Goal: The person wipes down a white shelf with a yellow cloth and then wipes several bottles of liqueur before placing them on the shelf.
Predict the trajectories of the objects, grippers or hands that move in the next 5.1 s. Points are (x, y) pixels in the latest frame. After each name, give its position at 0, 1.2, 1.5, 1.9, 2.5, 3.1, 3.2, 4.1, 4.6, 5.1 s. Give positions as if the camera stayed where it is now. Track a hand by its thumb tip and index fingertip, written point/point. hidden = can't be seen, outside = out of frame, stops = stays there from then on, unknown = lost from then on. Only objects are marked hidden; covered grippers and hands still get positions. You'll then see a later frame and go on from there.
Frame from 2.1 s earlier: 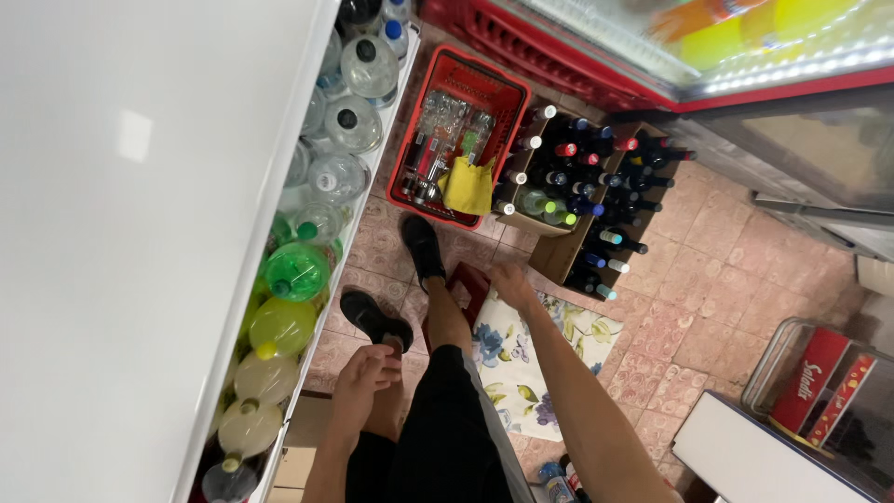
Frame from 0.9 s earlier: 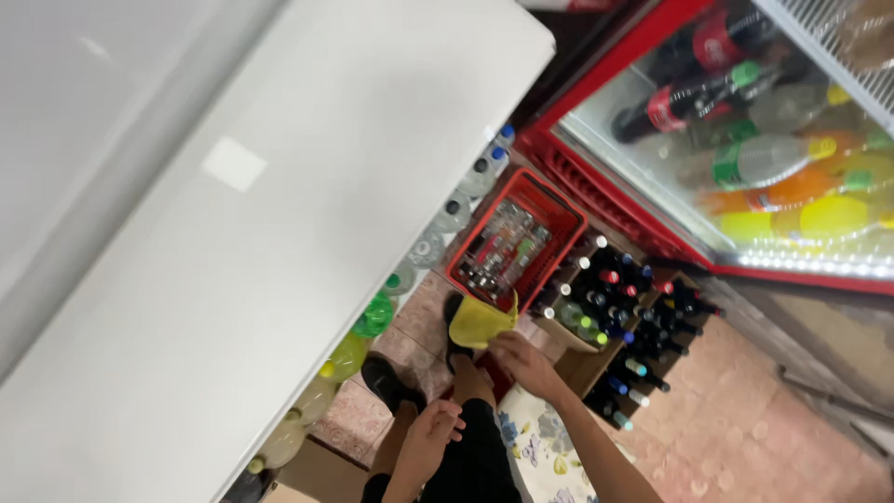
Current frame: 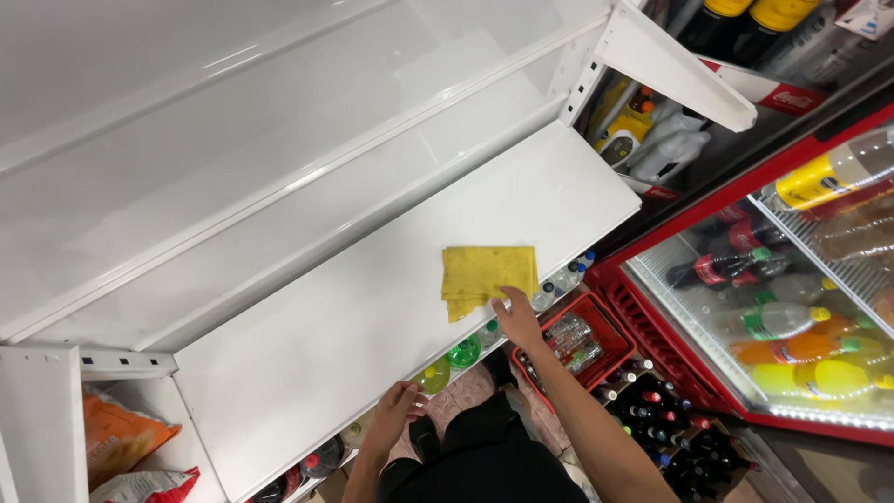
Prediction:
yellow cloth: (487, 275) (594, 189) (560, 159) (557, 216) (494, 239) (554, 217) (510, 242) (233, 450) (218, 372) (385, 312)
left hand: (415, 393)/(425, 399) (453, 309)/(451, 316) (456, 320)/(453, 324) (452, 315)/(452, 323) (458, 316)/(462, 319) (427, 335)/(433, 341) (404, 361)/(411, 365) outside outside (273, 502)/(290, 497)
right hand: (494, 302)/(499, 292) (572, 189)/(595, 165) (536, 156)/(557, 131) (537, 246)/(535, 209) (485, 284)/(470, 237) (528, 229)/(529, 197) (484, 262)/(483, 229) outside/(194, 477) (178, 404)/(172, 374) (341, 318)/(359, 288)

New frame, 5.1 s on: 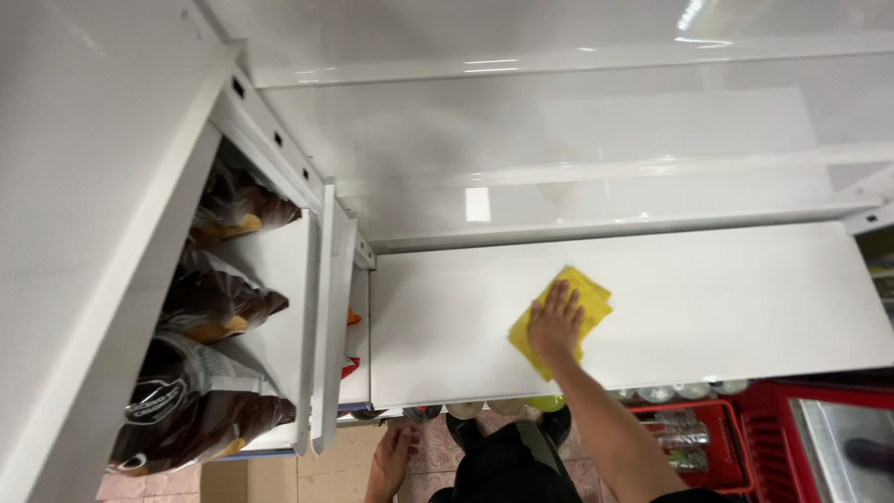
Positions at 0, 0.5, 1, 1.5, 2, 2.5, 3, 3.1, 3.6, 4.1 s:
yellow cloth: (562, 320) (553, 342) (638, 285) stops
left hand: (407, 436)/(418, 438) (447, 392)/(455, 397) (507, 396)/(510, 402) (562, 416)/(563, 424) (650, 459)/(644, 470) (687, 485)/(679, 494) (641, 501)/outside (642, 498)/outside (639, 489)/(637, 500) (626, 480)/(622, 489)
right hand: (537, 309)/(562, 289) (556, 383)/(508, 356) (599, 464)/(596, 453) (642, 491)/(633, 488) outside outside outside outside outside outside

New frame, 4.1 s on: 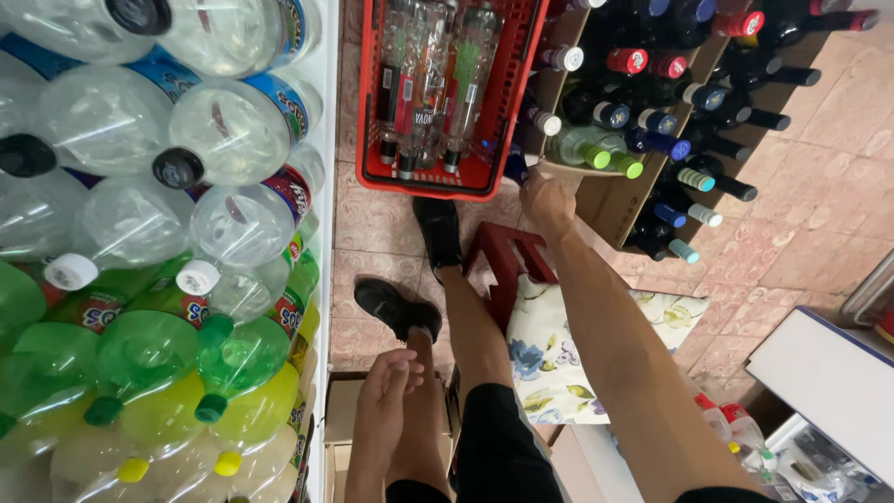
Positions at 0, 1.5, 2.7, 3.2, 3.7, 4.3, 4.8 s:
blue Bols liqueur bottle: (518, 165) hidden hidden hidden hidden outside hidden

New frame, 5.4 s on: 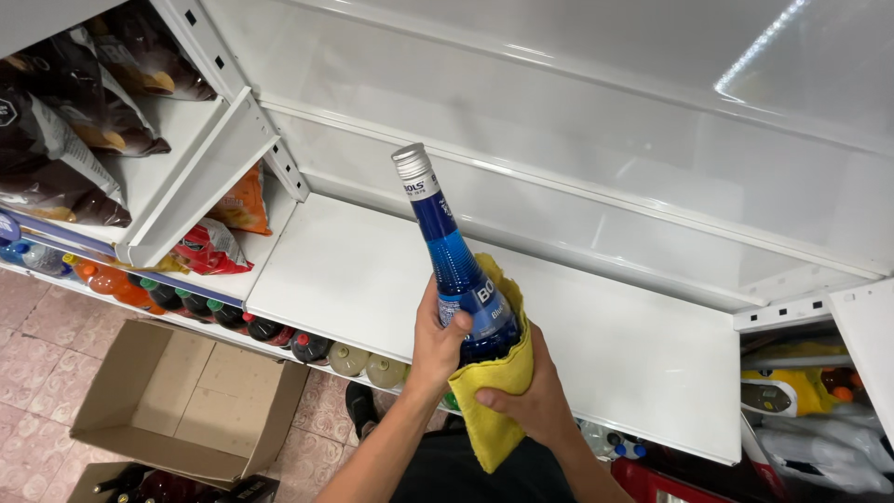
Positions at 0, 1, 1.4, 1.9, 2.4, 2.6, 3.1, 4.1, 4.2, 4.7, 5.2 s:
yellow cloth: (496, 377) (546, 399) (508, 400) (498, 365) (519, 362) (486, 376) (450, 334) (495, 279) (503, 301) (532, 338) (532, 338)
blue Bols liqueur bottle: (469, 293) (475, 318) (462, 301) (464, 303) (459, 310) (449, 311) (472, 354) (458, 388) (453, 389) (461, 385) (443, 401)
left hand: (465, 328)/(476, 280) (462, 319)/(493, 292) (458, 294)/(468, 277) (483, 299)/(472, 303) (474, 309)/(465, 306) (442, 302)/(467, 296) (440, 321)/(477, 311) (424, 338)/(484, 376) (416, 343)/(478, 377) (424, 343)/(494, 379) (421, 387)/(471, 343)
right hand: (478, 399)/(502, 326) (518, 381)/(471, 410) (530, 383)/(504, 349) (473, 387)/(523, 311) (523, 365)/(528, 329) (524, 363)/(512, 292) (423, 338)/(444, 266) (501, 266)/(517, 263) (509, 292)/(526, 288) (462, 282)/(435, 287) (420, 366)/(444, 350)

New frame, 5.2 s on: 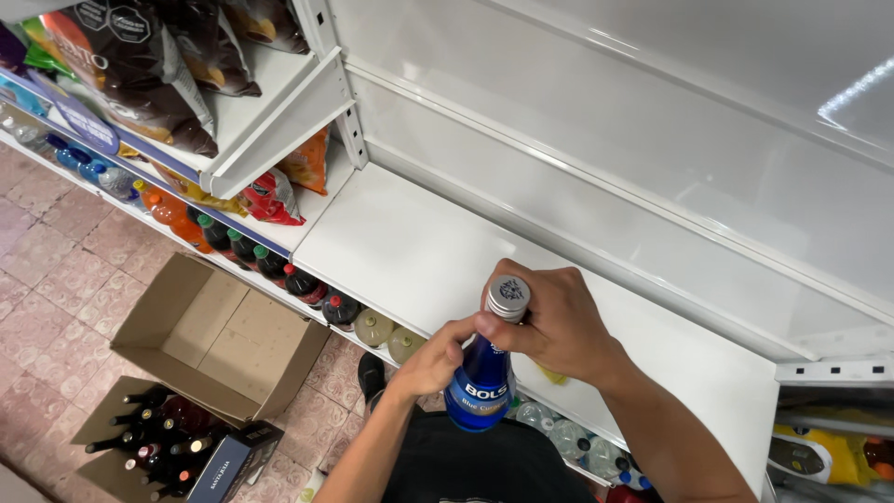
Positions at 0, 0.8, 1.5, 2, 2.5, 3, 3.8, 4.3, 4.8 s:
blue Bols liqueur bottle: (485, 370) (391, 286) (328, 234) (329, 234) (329, 234) (335, 236) stops
left hand: (465, 353)/(514, 326) (378, 316)/(376, 260) (267, 289)/(283, 294) (271, 290)/(284, 296) (269, 294)/(281, 303) (269, 296)/(280, 305) (269, 301)/(280, 309) stops
right hand: (475, 329)/(497, 321) (344, 257)/(368, 241) (273, 211)/(288, 202) (274, 210)/(290, 201) (274, 206)/(290, 198) (277, 218)/(301, 203) (278, 217)/(301, 216) (276, 219)/(310, 212) (282, 219)/(320, 210)

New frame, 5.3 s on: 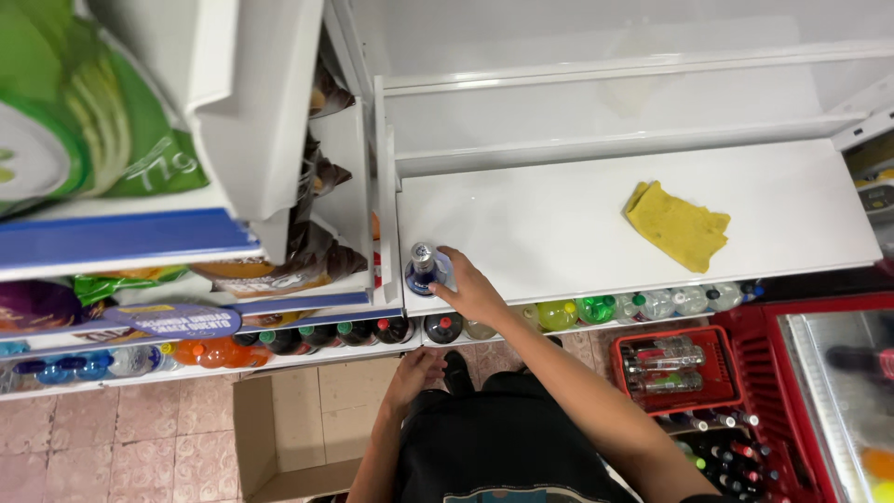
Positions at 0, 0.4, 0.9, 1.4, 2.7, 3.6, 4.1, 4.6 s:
blue Bols liqueur bottle: hidden (688, 428) (688, 428) (688, 428) (688, 428) (684, 431) (671, 435) (699, 450)
left hand: (437, 359)/(444, 362) (474, 342)/(480, 353) (576, 349)/(577, 359) (661, 364)/(661, 374) (725, 369)/(719, 377) (718, 366)/(710, 374) (733, 387)/(724, 398) (772, 419)/(764, 431)
right hand: (431, 292)/(441, 256) (551, 387)/(549, 388) (615, 420)/(611, 424) (685, 452)/(675, 457) (721, 466)/(704, 468) (688, 423)/(690, 434) (674, 445)/(677, 447) (713, 473)/(720, 461)

